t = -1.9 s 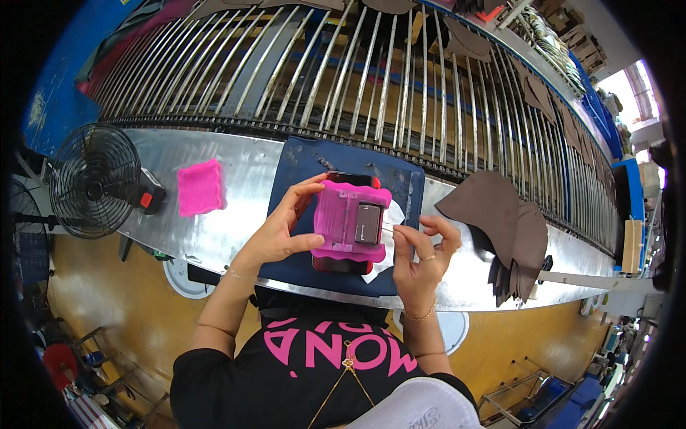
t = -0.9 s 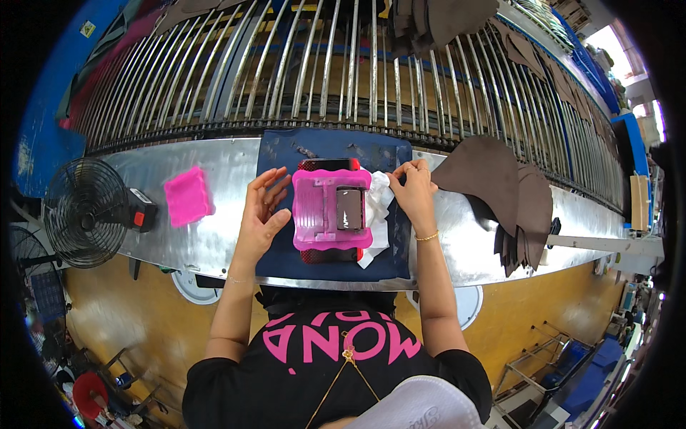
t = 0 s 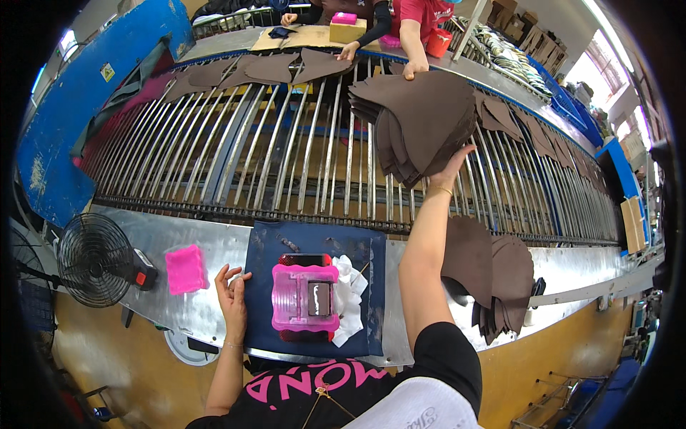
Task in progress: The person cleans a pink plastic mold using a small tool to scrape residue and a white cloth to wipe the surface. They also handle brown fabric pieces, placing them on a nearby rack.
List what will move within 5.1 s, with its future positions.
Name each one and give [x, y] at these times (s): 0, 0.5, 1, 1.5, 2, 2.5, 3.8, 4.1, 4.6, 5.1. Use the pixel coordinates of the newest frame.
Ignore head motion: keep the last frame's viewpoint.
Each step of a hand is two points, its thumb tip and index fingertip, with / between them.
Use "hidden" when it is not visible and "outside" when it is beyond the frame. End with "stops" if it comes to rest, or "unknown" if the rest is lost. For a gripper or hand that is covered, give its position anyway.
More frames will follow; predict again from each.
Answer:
stack of brown fabric pieces: [418, 120] [418, 131] [549, 209] [562, 272] [532, 258] [503, 276] [456, 310] stops
curved brown fabric piece: [466, 252] [466, 252] [466, 252] [462, 253] [455, 170] [408, 161] [248, 255] [294, 255] [246, 249] [377, 281]
left hand: [239, 280]/[228, 264] [239, 277]/[228, 262] [370, 198]/[370, 189] [430, 236]/[422, 239] [416, 137]/[414, 130] [359, 106]/[355, 97] [168, 257]/[167, 247] [220, 272]/[217, 262] [176, 262]/[177, 254] [276, 276]/[276, 266]
right hand: [478, 145]/[448, 125] [437, 146]/[426, 141] [577, 210]/[566, 200] [593, 278]/[584, 265] [570, 263]/[554, 258] [519, 257]/[533, 238] [322, 287]/[327, 279] [367, 289]/[371, 281] [328, 285]/[336, 283] [412, 300]/[414, 294]

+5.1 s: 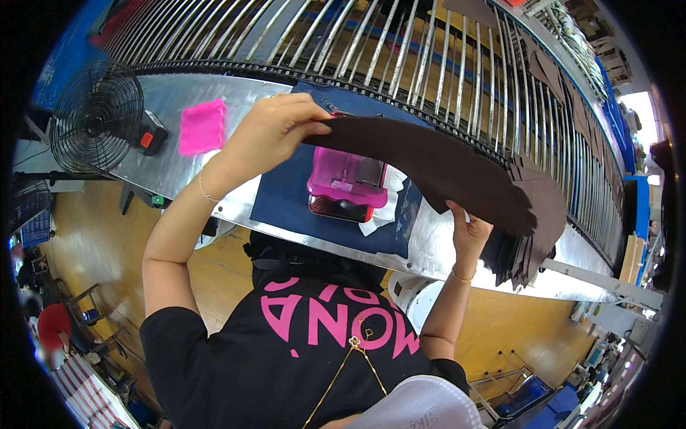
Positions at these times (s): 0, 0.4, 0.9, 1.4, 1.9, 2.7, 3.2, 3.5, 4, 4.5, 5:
curved brown fabric piece: [434, 163] [532, 188] [493, 136] [475, 109] [441, 90] [328, 67] [445, 148] [487, 144] [443, 95] [419, 82] [401, 60]
left hand: [320, 130]/[322, 119] [421, 170]/[424, 160] [411, 117]/[421, 118] [364, 90]/[387, 91] [304, 79]/[330, 71] [188, 97]/[191, 81] [323, 119]/[327, 107] [392, 120]/[400, 113] [303, 63]/[336, 55] [287, 65]/[330, 53] [264, 59]/[277, 50]
right hand: [448, 203]/[452, 196] [538, 251]/[539, 249] [550, 219]/[545, 197] [546, 193]/[538, 167] [522, 169]/[511, 144] [378, 153]/[396, 156] [451, 203]/[454, 200] [520, 225]/[524, 209] [519, 196]/[512, 167] [516, 186]/[511, 156] [482, 168]/[500, 136]

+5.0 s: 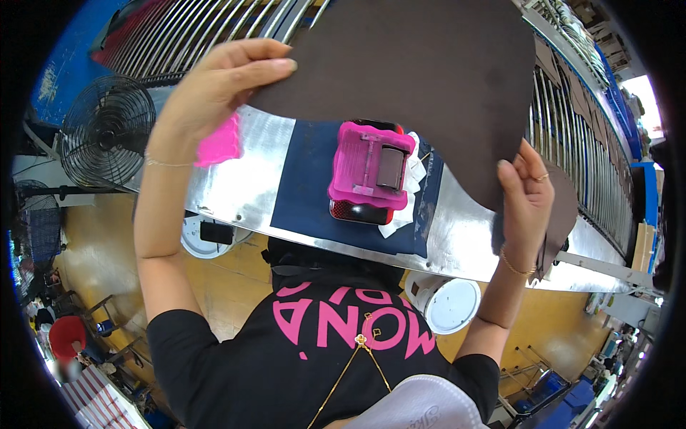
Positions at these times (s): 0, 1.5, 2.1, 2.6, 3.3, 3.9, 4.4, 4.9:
curved brown fabric piece: [418, 66] [406, 99] [465, 119] [437, 105] [360, 68] [395, 112] [484, 133] [429, 100]
left hand: [285, 67]/[296, 58] [279, 123]/[278, 114] [373, 91]/[380, 87] [290, 62]/[314, 53] [187, 69]/[192, 44] [261, 113]/[265, 95] [361, 123]/[365, 110] [300, 78]/[322, 65]
right hand: [497, 168]/[512, 136] [444, 183]/[446, 177] [520, 216]/[518, 190] [519, 193]/[507, 159] [404, 147]/[418, 139] [443, 185]/[441, 181] [498, 207]/[502, 201] [520, 190]/[516, 160]

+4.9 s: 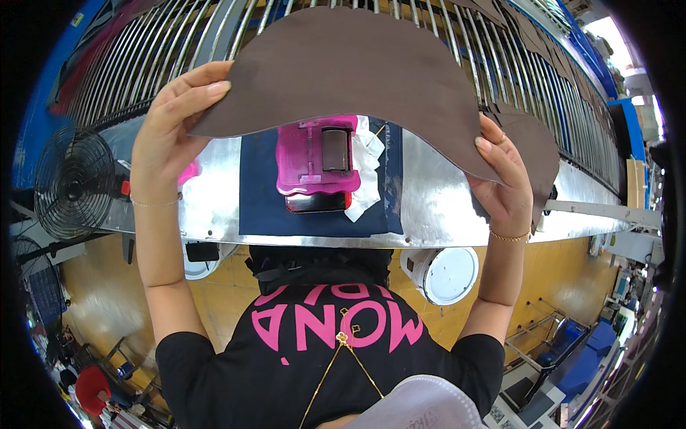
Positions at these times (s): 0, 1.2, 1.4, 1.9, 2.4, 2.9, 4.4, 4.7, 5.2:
curved brown fabric piece: [348, 70] [312, 28] [307, 37] [292, 34] stops
left hand: [215, 88]/[237, 67] [259, 41]/[254, 41] [255, 47]/[245, 39] [227, 152]/[218, 135] [266, 181]/[258, 161] [265, 180]/[257, 160] [252, 162]/[254, 153] [255, 160]/[257, 150] [260, 161]/[262, 150]
right hand: [482, 141]/[471, 110] [360, 49]/[365, 45] [360, 42]/[365, 39] [444, 118]/[427, 107] [372, 196]/[372, 175] [374, 192]/[383, 168] [538, 200]/[543, 210] [537, 194]/[544, 205] [540, 192]/[554, 200]

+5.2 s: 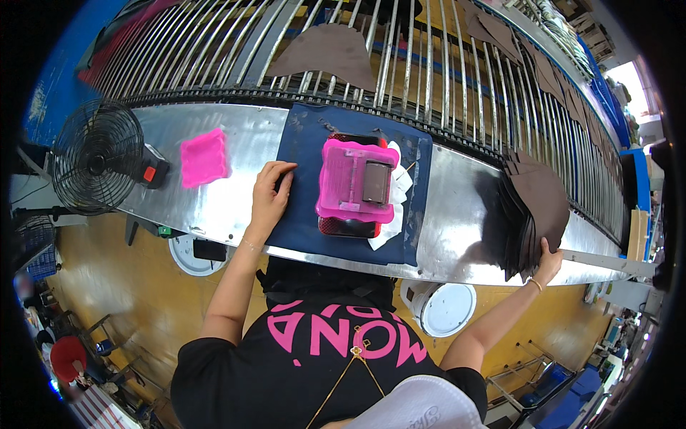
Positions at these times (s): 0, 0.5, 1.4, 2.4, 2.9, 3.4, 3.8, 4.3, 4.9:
curved brown fabric piece: [542, 199] [573, 113] [380, 124] [426, 82] [341, 89] [474, 172] [489, 142] [438, 102] [382, 82]
left hand: [291, 175]/[294, 165] [290, 112]/[286, 89] [261, 148]/[263, 142] [270, 95]/[271, 78] [218, 139]/[214, 129] [353, 160]/[355, 150] [391, 137]/[374, 136] [313, 87]/[321, 98] [224, 83]/[221, 72]
right hand: [544, 239]/[557, 247] [572, 206]/[578, 198] [426, 190]/[426, 185] [455, 179]/[467, 173] [402, 172]/[408, 171] [478, 220]/[481, 221] [539, 223]/[540, 201] [518, 196]/[516, 170] [423, 176]/[437, 158]

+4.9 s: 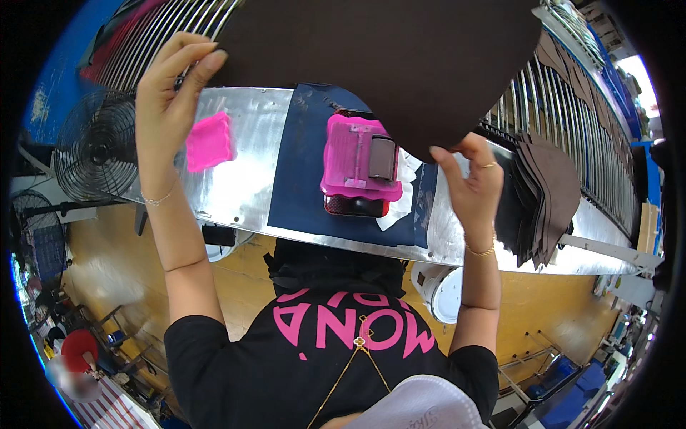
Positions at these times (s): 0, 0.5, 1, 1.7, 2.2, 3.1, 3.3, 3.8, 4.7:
curved brown fabric piece: [386, 54] [322, 105] [446, 174] [508, 113] [391, 55] [469, 162] [489, 193] [525, 138] [414, 77]
left hand: [221, 62]/[218, 52] [210, 112]/[208, 100] [348, 134]/[351, 128] [403, 115]/[385, 129] [235, 69]/[232, 60] [337, 135]/[338, 125] [384, 156]/[387, 148] [411, 139]/[409, 147] [262, 86]/[264, 89]
right hand: [433, 154]/[447, 134] [413, 160]/[407, 154] [477, 207]/[480, 201] [555, 217]/[560, 198] [435, 159]/[449, 150] [474, 203]/[475, 199] [512, 225]/[514, 219] [558, 240]/[563, 218] [499, 172]/[497, 145]

